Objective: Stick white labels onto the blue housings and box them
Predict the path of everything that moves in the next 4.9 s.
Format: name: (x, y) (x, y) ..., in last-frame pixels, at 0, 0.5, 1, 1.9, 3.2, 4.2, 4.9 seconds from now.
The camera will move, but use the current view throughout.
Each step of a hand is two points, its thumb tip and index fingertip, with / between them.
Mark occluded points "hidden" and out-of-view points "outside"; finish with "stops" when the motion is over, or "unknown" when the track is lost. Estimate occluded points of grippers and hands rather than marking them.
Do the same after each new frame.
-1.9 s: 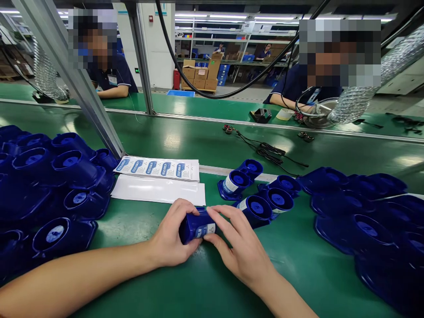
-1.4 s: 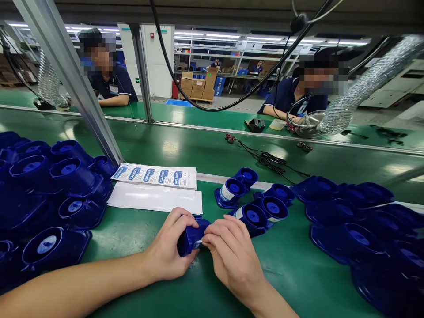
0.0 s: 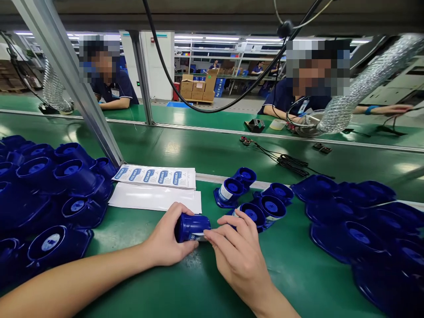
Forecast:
blue plastic housing: (192, 227) (192, 225) (191, 229) (192, 227) (194, 231) (194, 238) (195, 238)
white and blue printed label: (199, 237) (198, 241) (198, 241) (198, 227) (199, 231) (201, 238) (201, 240)
left hand: (194, 242)/(191, 219) (195, 242)/(190, 216) (191, 248)/(194, 213) (190, 240)/(192, 214) (200, 243)/(199, 213) (204, 249)/(201, 215) (204, 240)/(201, 215)
right hand: (217, 232)/(206, 236) (221, 248)/(207, 249) (220, 236)/(209, 236) (197, 243)/(199, 219) (201, 245)/(206, 228) (203, 244)/(207, 231) (201, 233)/(201, 224)

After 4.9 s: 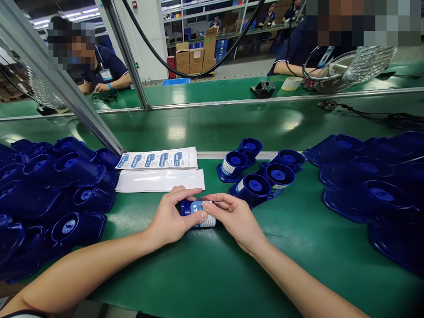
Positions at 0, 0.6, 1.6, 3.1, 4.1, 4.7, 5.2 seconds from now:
blue plastic housing: (197, 213) (199, 219) (200, 223) (199, 225) (200, 227) (199, 199) (196, 213)
white and blue printed label: (203, 214) (206, 219) (205, 224) (203, 228) (202, 230) (202, 203) (196, 218)
left hand: (206, 213)/(203, 191) (199, 206)/(194, 179) (193, 212)/(199, 192) (185, 217)/(200, 191) (187, 217)/(200, 191) (177, 198)/(181, 175) (179, 205)/(189, 187)
right hand: (201, 208)/(203, 200) (200, 227)/(205, 207) (207, 251)/(199, 204) (195, 238)/(188, 206) (197, 204)/(201, 213) (215, 199)/(202, 186) (205, 213)/(200, 193)

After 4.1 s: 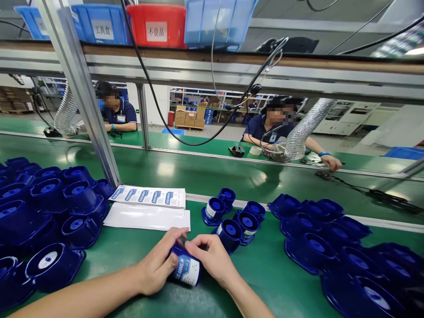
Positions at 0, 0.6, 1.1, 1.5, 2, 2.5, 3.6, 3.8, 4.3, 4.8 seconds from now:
blue plastic housing: (185, 266) (186, 237) (182, 251) (177, 253) (176, 251) (177, 248) (178, 251) (176, 240) (180, 245) (180, 250)
white and blue printed label: (187, 269) (188, 241) (182, 256) (174, 263) (171, 258) (172, 256) (175, 258) (173, 245) (178, 250) (176, 259)
left hand: (175, 253)/(188, 230) (168, 234)/(172, 212) (170, 240)/(179, 225) (174, 246)/(178, 231) (180, 252)/(175, 229) (184, 278)/(177, 226) (186, 275)/(175, 236) (187, 266)/(172, 226) (187, 276)/(177, 226) (181, 248)/(180, 235)
right hand: (184, 242)/(186, 253) (200, 238)/(189, 225) (191, 250)/(187, 232) (183, 258)/(188, 242) (180, 256)/(186, 245) (182, 255)/(188, 243) (178, 266)/(177, 237) (174, 287)/(182, 231) (185, 265)/(194, 220) (188, 256)/(185, 231)

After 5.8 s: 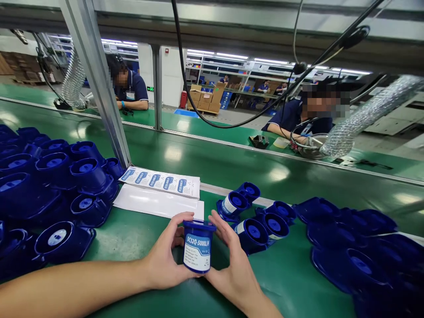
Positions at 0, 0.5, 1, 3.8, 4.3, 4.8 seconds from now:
blue plastic housing: (198, 246) (197, 245) (194, 242) outside hidden hidden
left hand: (204, 277)/(193, 219) (202, 279)/(193, 220) (202, 268)/(191, 218) unknown
right hand: (201, 256)/(213, 218) (208, 253)/(204, 239) (198, 280)/(205, 242) outside outside unknown

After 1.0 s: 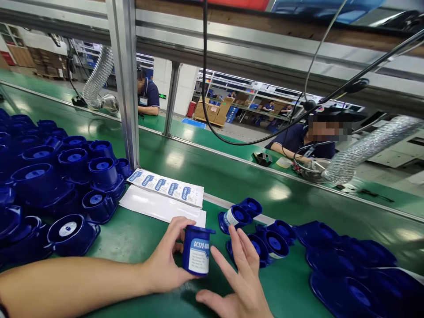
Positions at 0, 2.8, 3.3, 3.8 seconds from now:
blue plastic housing: (197, 250) outside hidden hidden
right hand: (198, 290)/(208, 252) outside outside unknown

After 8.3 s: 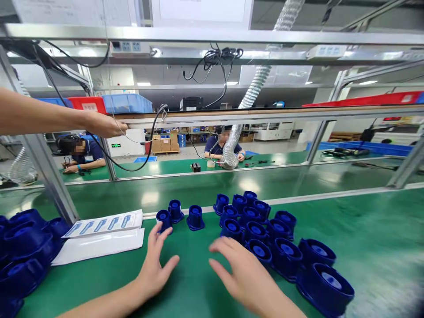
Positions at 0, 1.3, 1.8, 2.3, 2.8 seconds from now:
blue plastic housing: (164, 221) hidden hidden (189, 264) (181, 245)
blue plastic housing: (176, 210) outside hidden hidden hidden
blue plastic housing: (195, 217) (195, 217) (195, 217) (195, 217) (200, 240)
right hand: (215, 266)/(210, 258) outside unknown

